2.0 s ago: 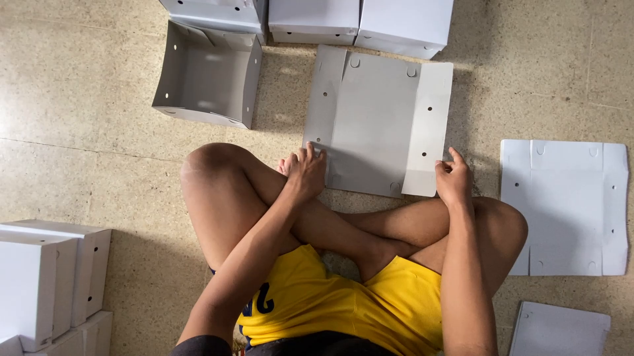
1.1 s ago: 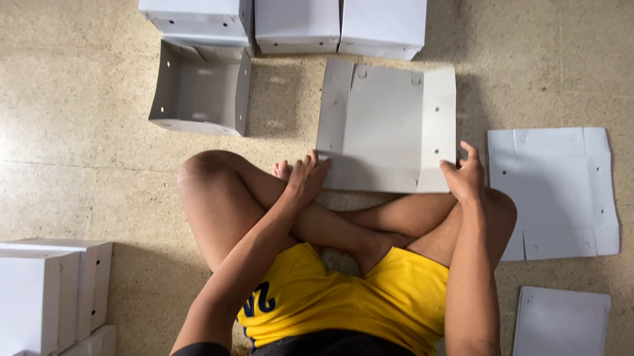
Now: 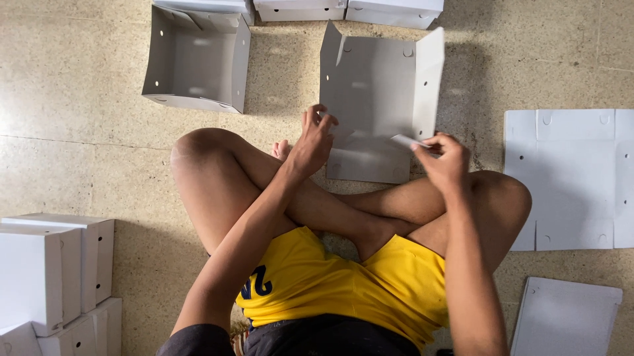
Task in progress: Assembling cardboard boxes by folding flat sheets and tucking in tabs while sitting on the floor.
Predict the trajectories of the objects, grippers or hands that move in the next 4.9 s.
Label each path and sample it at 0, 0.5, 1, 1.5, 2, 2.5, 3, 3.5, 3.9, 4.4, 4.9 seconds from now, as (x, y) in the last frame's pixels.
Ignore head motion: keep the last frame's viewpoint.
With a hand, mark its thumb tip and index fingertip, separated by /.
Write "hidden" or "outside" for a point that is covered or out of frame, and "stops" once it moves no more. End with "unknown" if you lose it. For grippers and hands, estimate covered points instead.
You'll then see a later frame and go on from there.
grey-white foldable cardboard box blank: (374, 107) (369, 104) (368, 106) (367, 108) (368, 106) (366, 105) (359, 101) (357, 105) (356, 103) (346, 104) (344, 104)
left hand: (332, 136)/(335, 125) (326, 139)/(314, 128) (330, 120)/(314, 106) (327, 125)/(328, 133) (321, 125)/(323, 133) (319, 127)/(320, 128) (308, 120)/(307, 104) (316, 118)/(278, 79) (351, 149)/(347, 118) (356, 175)/(357, 172) (353, 175)/(357, 176)
right hand: (416, 148)/(424, 143) (400, 150)/(410, 150) (412, 133)/(415, 144) (413, 132)/(411, 152) (415, 129)/(413, 151) (414, 131)/(407, 151) (413, 127)/(420, 115) (410, 138)/(418, 123) (408, 146)/(411, 153) (397, 152)/(388, 155) (416, 145)/(423, 108)

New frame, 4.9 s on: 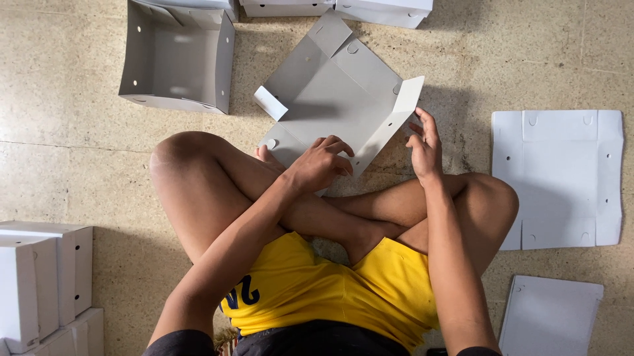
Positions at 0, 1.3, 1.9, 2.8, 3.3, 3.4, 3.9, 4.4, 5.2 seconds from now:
grey-white foldable cardboard box blank: (337, 102) (376, 103) (366, 95) (350, 93) (361, 103) (362, 102) (362, 104) stops
left hand: (346, 174)/(351, 175) (346, 180)/(328, 119) (328, 137)/(319, 128) (309, 126)/(301, 116) (314, 126)/(315, 137) (319, 125)/(316, 137) (312, 121)/(315, 136) (325, 131)/(319, 140) (320, 130)/(317, 144)
right hand: (408, 143)/(416, 107) (358, 153)/(358, 131) (422, 151)/(446, 137) (378, 161)/(405, 117) (400, 129)/(403, 139) (405, 126)/(402, 142) (415, 124)/(412, 146) (408, 126)/(411, 146) (412, 128)/(409, 150)

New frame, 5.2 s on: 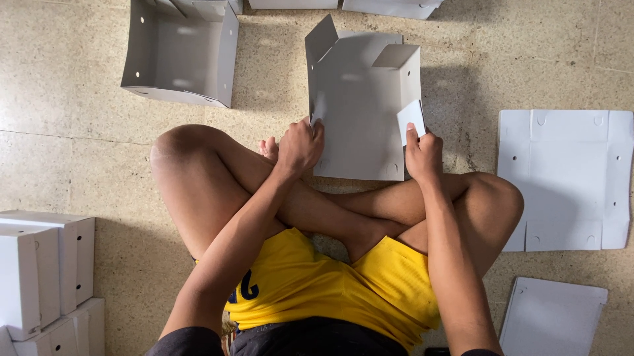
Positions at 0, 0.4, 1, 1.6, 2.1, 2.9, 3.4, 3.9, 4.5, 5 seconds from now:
grey-white foldable cardboard box blank: (361, 103) (361, 103) (363, 103) (362, 102) (362, 104) (366, 92) (359, 88) (360, 88) (362, 89) (364, 82)
left hand: (319, 125)/(316, 140) (313, 124)/(313, 140) (316, 135)/(312, 126) (314, 126)/(312, 128) (320, 125)/(314, 131) (336, 143)/(303, 90) (332, 158)/(312, 95) (328, 138)/(322, 95) (310, 151)/(330, 106) (327, 136)/(311, 97)
right hand: (412, 126)/(409, 148) (419, 127)/(411, 145) (401, 136)/(408, 141) (418, 128)/(409, 147) (413, 126)/(410, 152) (386, 139)/(441, 103) (379, 149)/(430, 97) (379, 149)/(408, 100) (376, 170)/(398, 105) (386, 142)/(420, 106)

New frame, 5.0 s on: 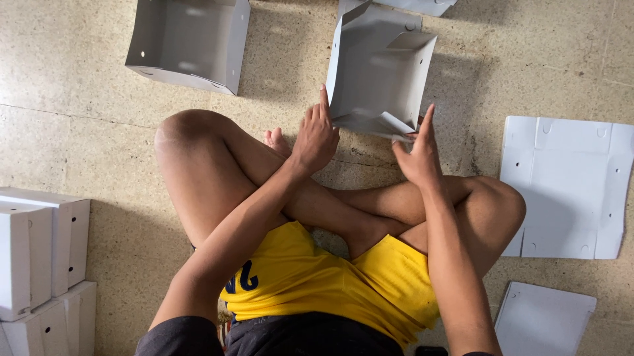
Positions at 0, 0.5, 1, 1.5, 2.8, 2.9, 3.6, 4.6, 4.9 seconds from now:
grey-white foldable cardboard box blank: (376, 77) (373, 85) (372, 85) (371, 86) (338, 102) (337, 103) (331, 98) stops
left hand: (334, 130)/(321, 89) (336, 134)/(327, 114) (336, 136)/(325, 117) (330, 130)/(325, 118) (367, 178)/(361, 170) (370, 174)/(364, 166) (381, 163)/(373, 124) (364, 147)/(372, 146) (365, 148)/(369, 146)
right hand: (394, 141)/(432, 106) (385, 143)/(401, 141) (389, 143)/(403, 140) (396, 141)/(403, 140) (372, 144)/(389, 133) (373, 146)/(382, 139) (386, 141)/(384, 155) (381, 144)/(379, 148) (382, 144)/(379, 146)

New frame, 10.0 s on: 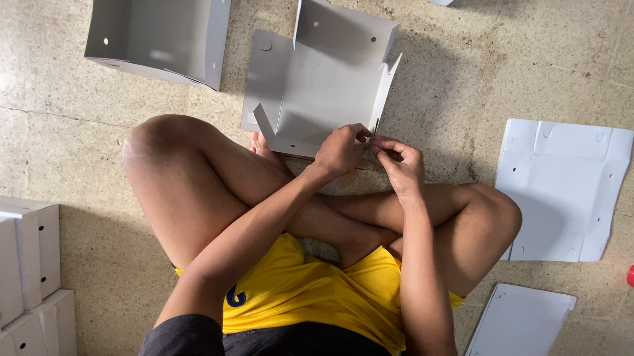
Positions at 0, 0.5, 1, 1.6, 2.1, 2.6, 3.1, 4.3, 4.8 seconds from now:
grey-white foldable cardboard box blank: (326, 86) (324, 84) (337, 83) (354, 93) (357, 92) (370, 86) (373, 86) (368, 84) (364, 71)
left hand: (362, 145)/(365, 136) (374, 148)/(368, 145) (373, 160)/(363, 161) (329, 159)/(334, 163) (322, 159)/(330, 156) (324, 137)/(292, 89) (324, 130)/(317, 113) (330, 144)/(309, 108) (363, 137)/(379, 106)
right hand: (374, 151)/(374, 145) (374, 149)/(376, 140) (381, 149)/(380, 140) (387, 137)/(429, 125) (381, 161)/(422, 123) (388, 157)/(413, 134) (389, 158)/(402, 141) (386, 155)/(405, 133) (386, 151)/(400, 128)

